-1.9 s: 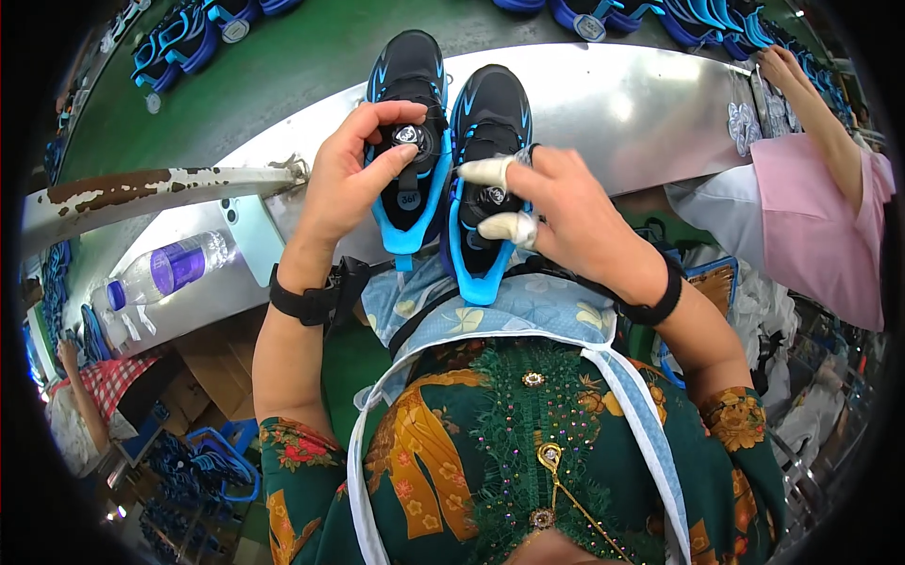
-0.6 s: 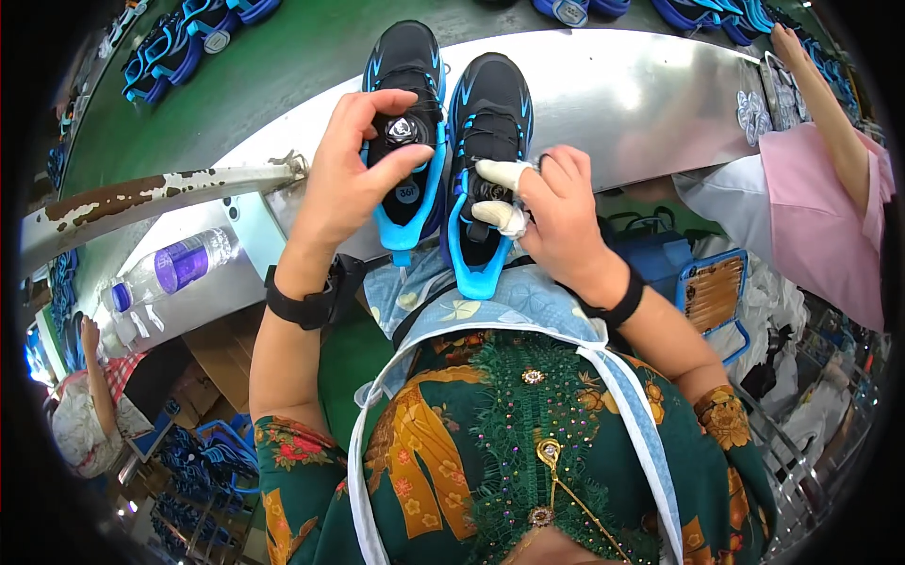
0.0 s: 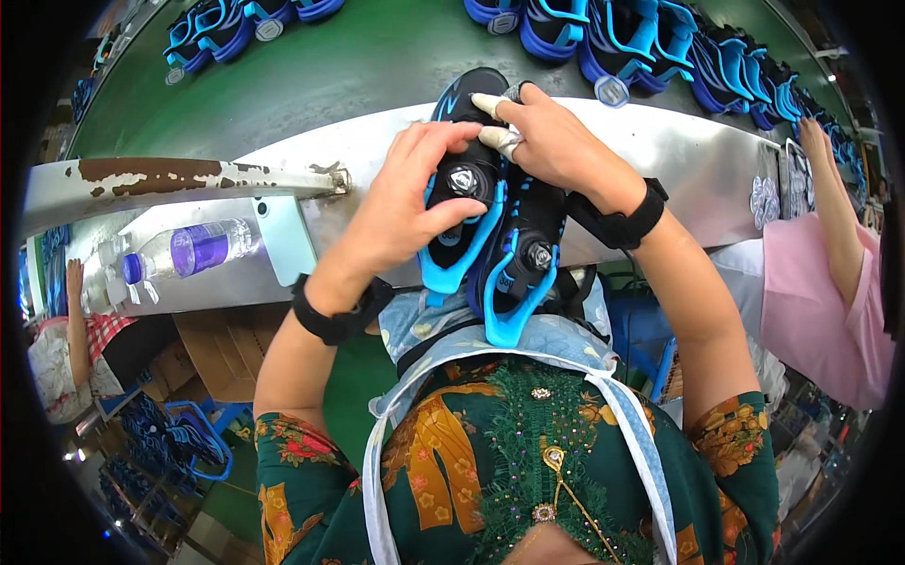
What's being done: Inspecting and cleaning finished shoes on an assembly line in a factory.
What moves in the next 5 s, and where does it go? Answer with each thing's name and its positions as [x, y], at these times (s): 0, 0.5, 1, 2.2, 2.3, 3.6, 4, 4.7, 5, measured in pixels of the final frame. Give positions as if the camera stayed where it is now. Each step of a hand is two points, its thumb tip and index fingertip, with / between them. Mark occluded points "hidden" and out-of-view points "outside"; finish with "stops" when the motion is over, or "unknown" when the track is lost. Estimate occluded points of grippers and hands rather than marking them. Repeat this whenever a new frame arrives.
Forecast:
black and blue sneaker: [523, 240] [523, 240] [523, 240] [523, 240] [523, 240] [525, 212] [532, 209] [525, 205] [531, 195]
left hand: [469, 192]/[479, 122] [463, 209]/[470, 170] [460, 219]/[473, 184] [426, 220]/[451, 210] [426, 215]/[452, 208] [509, 257]/[521, 269] [528, 272]/[543, 278] [523, 299]/[531, 277] [529, 286]/[536, 249]
right hand: [491, 134]/[477, 96] [487, 137]/[476, 96] [484, 141]/[475, 100] [469, 187]/[468, 172] [474, 187]/[471, 167] [548, 279]/[558, 209] [537, 255]/[539, 223] [549, 277]/[535, 213] [555, 252]/[542, 205]

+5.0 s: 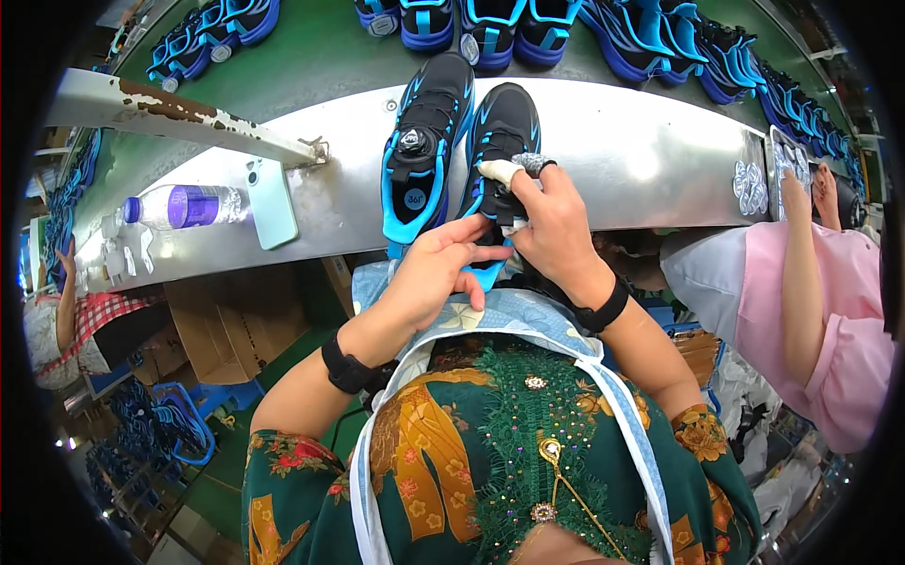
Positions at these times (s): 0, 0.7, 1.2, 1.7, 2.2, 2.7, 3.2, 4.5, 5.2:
black and blue sneaker: [426, 148] [419, 138] outside outside outside outside outside outside hidden
black and blue sneaker: [499, 177] [484, 186] outside outside stops
black and blue sneaker: [379, 13] [379, 13] [379, 13] outside [386, 129] [386, 129] [386, 129] [412, 167] [414, 171]
black and blue sneaker: [427, 21] [427, 21] [427, 21] outside [463, 158] [469, 195] [466, 181] [485, 190] [494, 188]
black and blue sneaker: [489, 28] [471, 9] [614, 17] [579, 3] stops
black and blue sneaker: [544, 28] outside [647, 2] outside stops
left hand: [482, 246]/[495, 217] [441, 230]/[447, 173] outside [340, 25]/[341, 18] [365, 225]/[382, 193] [436, 244]/[440, 253] [455, 236]/[458, 256] [428, 259]/[424, 241] [422, 190]/[437, 157]
right hand: [514, 219]/[495, 169] [492, 45]/[484, 31] [661, 40]/[638, 21] [397, 50]/[382, 24] [490, 282]/[471, 261] [506, 205]/[458, 193] [493, 214]/[475, 177] [522, 228]/[496, 192] [506, 222]/[507, 191]

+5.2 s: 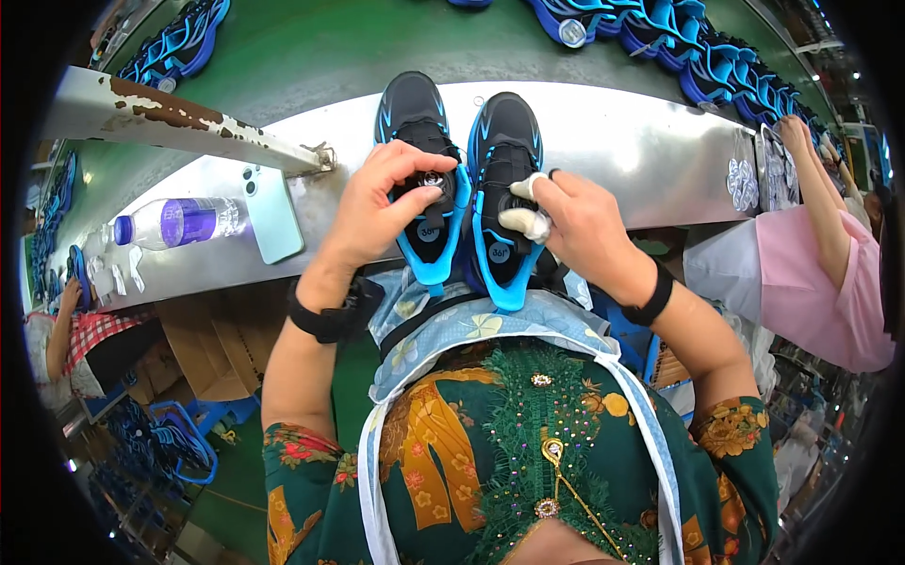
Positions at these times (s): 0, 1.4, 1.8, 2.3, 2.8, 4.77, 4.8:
black and blue sneaker: [420, 177] [428, 179] [433, 183] [424, 184] [423, 184] outside outside
black and blue sneaker: [505, 195] [499, 197] [505, 208] [505, 208] [505, 208] outside outside
black and blue sneaker: [566, 17] [566, 17] [566, 17] [566, 17] [566, 17] outside outside
black and blue sneaker: [608, 13] [608, 13] [608, 13] [608, 13] [608, 13] outside outside
left hand: [434, 197]/[448, 164] [433, 200]/[439, 158] [436, 198]/[452, 145] [428, 214]/[443, 161] [421, 206]/[419, 157] outside outside
right hand: [516, 228]/[517, 197] [510, 235]/[502, 173] [493, 175]/[474, 145] [496, 164]/[459, 147] [487, 165]/[452, 150] [584, 2]/outside [583, 1]/outside

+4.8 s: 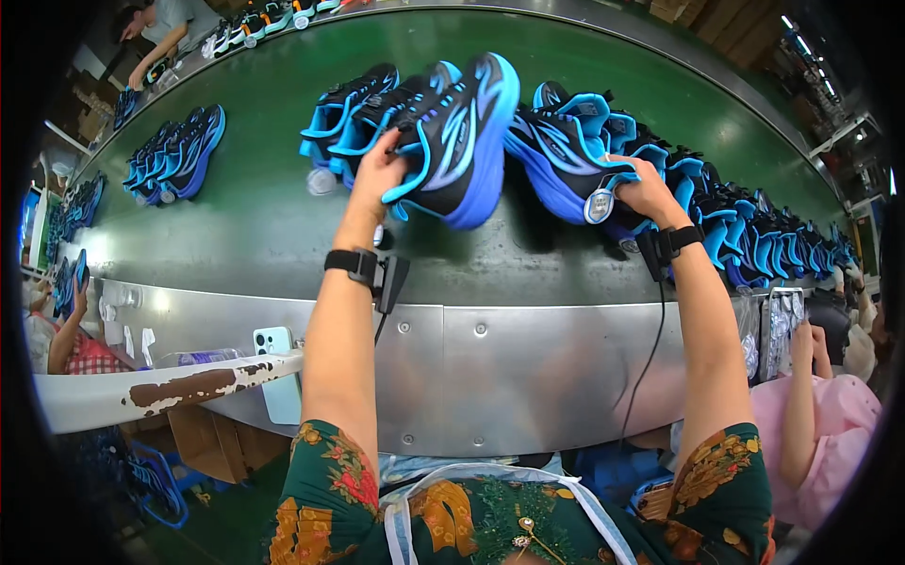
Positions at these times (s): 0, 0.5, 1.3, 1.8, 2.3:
black and blue sneaker: [413, 116] [384, 103] [362, 201] stops
black and blue sneaker: [460, 141] [433, 115] [409, 197] stops
black and blue sneaker: [568, 162] [513, 214] [442, 343] stops
black and blue sneaker: [608, 138] [584, 193] [535, 426] [521, 438] [502, 440]
left hand: [404, 161]/[400, 130] [411, 99]/[398, 81] [483, 457]/[491, 460] [483, 442]/[490, 441] [494, 428]/[499, 438]
right hand: [612, 185]/[597, 159] [566, 249]/[552, 232] [572, 415]/[519, 400] [539, 431]/[508, 401] [533, 430]/[518, 407]

